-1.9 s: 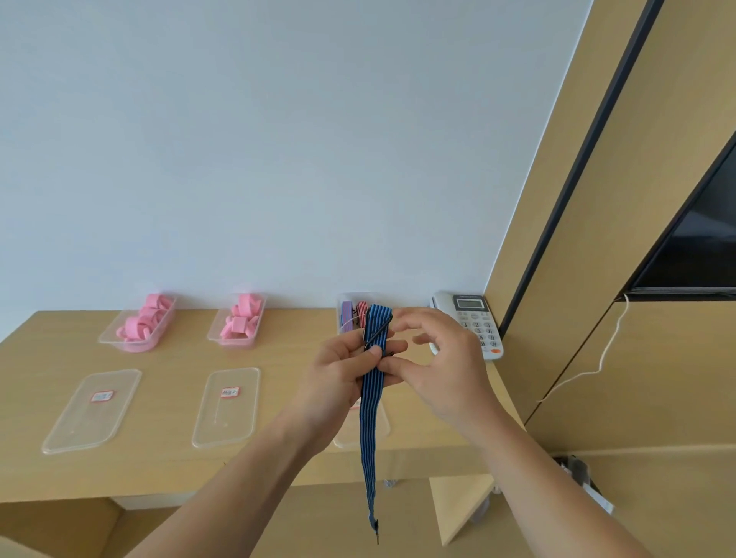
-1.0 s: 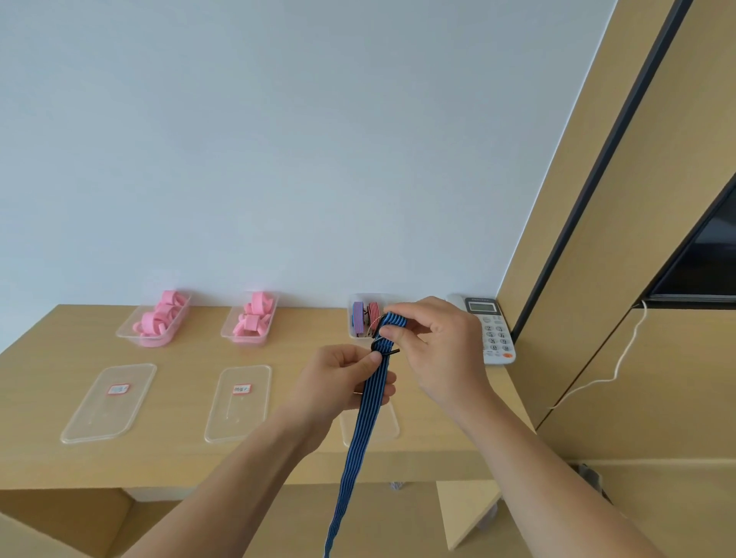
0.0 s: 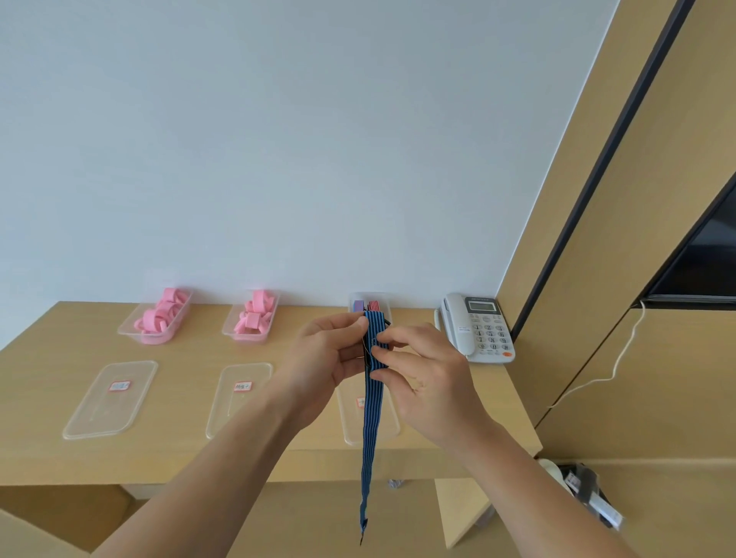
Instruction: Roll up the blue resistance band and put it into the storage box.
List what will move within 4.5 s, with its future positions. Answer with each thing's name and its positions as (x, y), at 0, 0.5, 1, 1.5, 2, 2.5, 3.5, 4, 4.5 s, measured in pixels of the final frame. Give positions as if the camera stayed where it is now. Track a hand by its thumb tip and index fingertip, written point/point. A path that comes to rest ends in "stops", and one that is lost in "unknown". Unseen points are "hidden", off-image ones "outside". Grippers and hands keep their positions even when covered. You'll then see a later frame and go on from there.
blue striped elastic band with hooks: (375, 362) (371, 368) (375, 369) (384, 359) (384, 375) (381, 367) (387, 356) (390, 342) (385, 351)
left hand: (365, 322)/(389, 328) (365, 342)/(384, 330) (378, 339)/(383, 343) (379, 326)/(401, 360) (381, 323)/(406, 353) (381, 337)/(395, 350) (381, 324)/(403, 341) (373, 322)/(400, 341) (369, 311)/(403, 338)
right hand: (379, 360)/(377, 343) (379, 348)/(377, 322) (377, 344)/(378, 330) (396, 328)/(393, 310) (400, 353)/(393, 341) (403, 360)/(385, 351) (399, 330)/(389, 305) (410, 313)/(404, 291) (408, 316)/(399, 299)

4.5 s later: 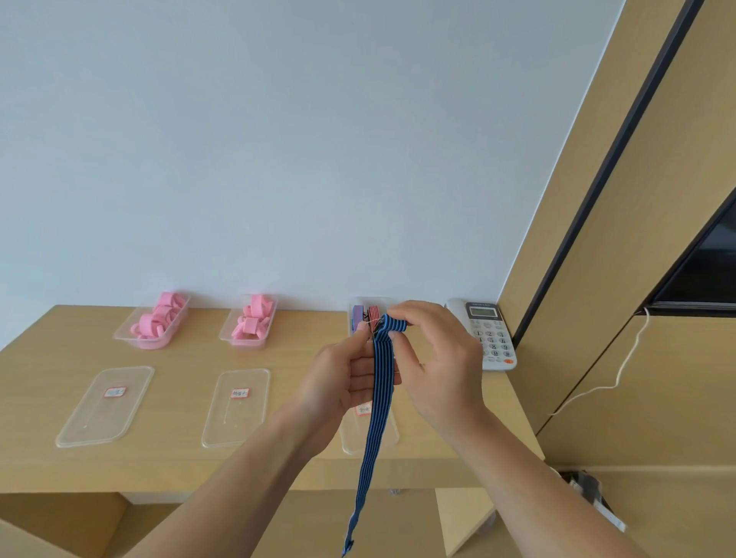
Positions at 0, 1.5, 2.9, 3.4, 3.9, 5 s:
blue striped elastic band with hooks: (383, 362) (383, 372) (375, 368) (375, 368) (378, 383) (393, 360)
left hand: (367, 321)/(401, 349) (384, 346)/(397, 354) (362, 333)/(390, 344) (369, 332)/(388, 342) (376, 352)/(397, 360) (385, 354)/(405, 375)
right hand: (407, 327)/(398, 310) (384, 358)/(378, 332) (388, 357)/(390, 339) (387, 376)/(377, 366) (379, 367)/(372, 335) (405, 337)/(404, 311)

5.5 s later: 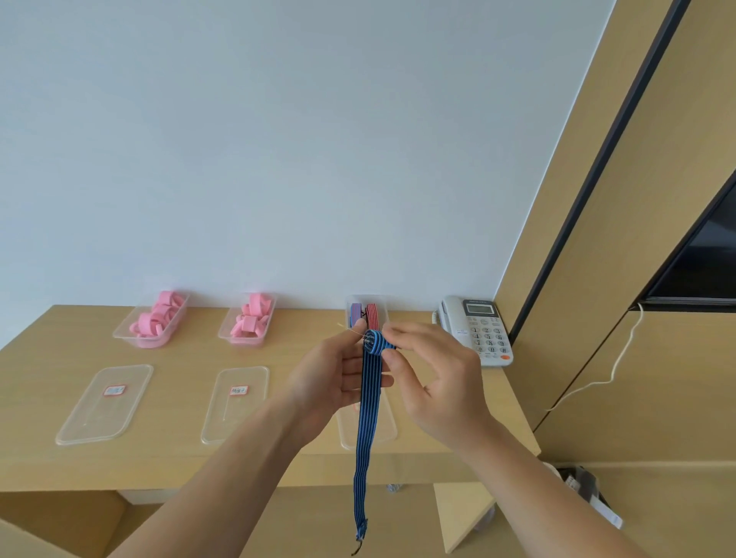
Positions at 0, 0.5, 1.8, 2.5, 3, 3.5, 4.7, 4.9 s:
blue striped elastic band with hooks: (371, 366) (369, 368) (380, 372) (384, 360) (389, 350) (374, 360) (388, 368) (389, 363)
left hand: (368, 323)/(392, 352) (372, 337)/(387, 346) (386, 347)/(391, 351) (379, 328)/(407, 349) (373, 330)/(404, 365) (375, 314)/(390, 337) (390, 339)/(397, 343) (398, 328)/(402, 358)
right hand: (393, 346)/(391, 329) (377, 383)/(375, 375) (377, 355)/(372, 328) (386, 340)/(382, 311) (396, 329)/(391, 300) (390, 354)/(384, 334) (390, 350)/(391, 320) (394, 344)/(395, 316)

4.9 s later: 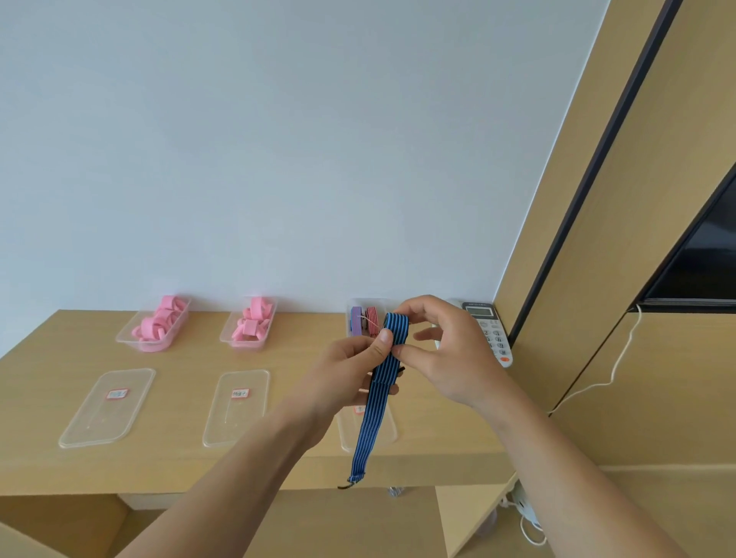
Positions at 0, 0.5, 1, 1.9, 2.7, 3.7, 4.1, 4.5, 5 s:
blue striped elastic band with hooks: (386, 362) (386, 356) (376, 355) (367, 376) (385, 375) (384, 347) (371, 362) (369, 367) (368, 373)
left hand: (395, 329)/(400, 358) (380, 325)/(394, 370) (372, 322)/(387, 362) (375, 347)/(384, 356) (392, 365)/(394, 348) (373, 324)/(388, 371) (369, 319)/(387, 352) (376, 328)/(383, 344) (377, 349)/(382, 347)
right hand: (391, 344)/(392, 316) (394, 338)/(391, 308) (391, 343)/(389, 309) (377, 392)/(372, 379) (393, 365)/(386, 328) (397, 343)/(395, 306) (390, 350)/(385, 342) (384, 379)/(381, 371) (376, 388)/(382, 382)

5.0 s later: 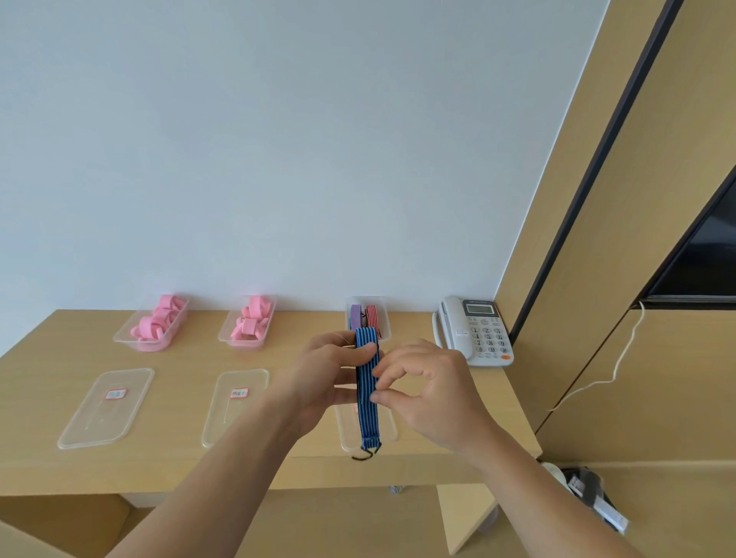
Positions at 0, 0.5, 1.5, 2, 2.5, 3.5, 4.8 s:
blue striped elastic band with hooks: (367, 374) (379, 378) (384, 351) (385, 346) (376, 352) (371, 367) (355, 385)
left hand: (375, 350)/(381, 348) (389, 353)/(389, 340) (372, 333)/(395, 366) (389, 403)/(395, 362) (375, 383)/(386, 358) (356, 350)/(381, 347) (364, 373)/(361, 355)
right hand: (374, 389)/(381, 383) (387, 378)/(373, 331) (394, 351)/(392, 305) (396, 347)/(399, 305) (390, 354)/(389, 319) (390, 380)/(387, 372) (361, 381)/(353, 404)

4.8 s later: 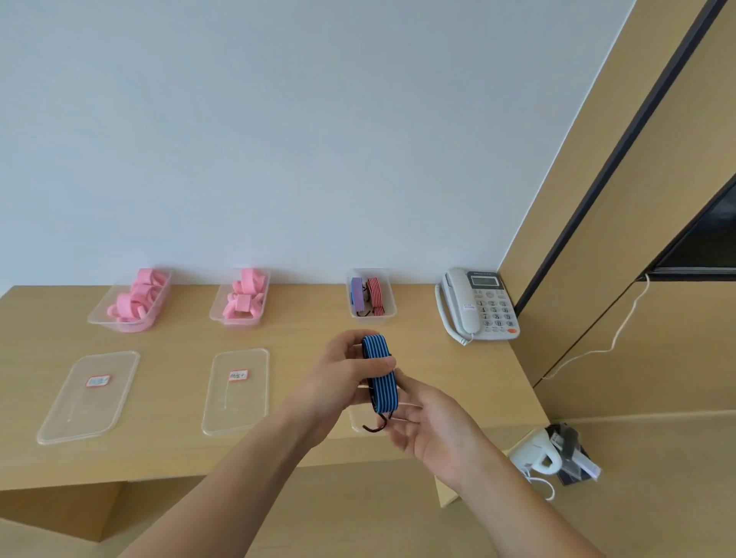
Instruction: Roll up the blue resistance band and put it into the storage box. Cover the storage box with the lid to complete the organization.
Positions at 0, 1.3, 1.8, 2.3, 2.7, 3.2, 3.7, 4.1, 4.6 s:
blue striped elastic band with hooks: (381, 375) (370, 289) (362, 305) stops
clear plastic lid with label: (368, 414) (368, 414) (368, 414) (368, 414) (368, 414) (363, 406) (364, 374) (372, 308) (370, 309)
left hand: (391, 362)/(384, 341) (356, 294)/(351, 304) (349, 313)/(351, 311) (349, 313)/(351, 312) (350, 312)/(350, 312) (327, 338)/(328, 337) (319, 335)/(321, 335) (339, 290)/(340, 294) (348, 293)/(346, 293)
right hand: (388, 371)/(377, 393) (372, 297)/(365, 287) (369, 309)/(359, 311) (374, 315)/(375, 310) (376, 311)/(374, 307) (345, 386)/(362, 360) (334, 367)/(349, 346) (346, 301)/(364, 288) (348, 292)/(363, 286)

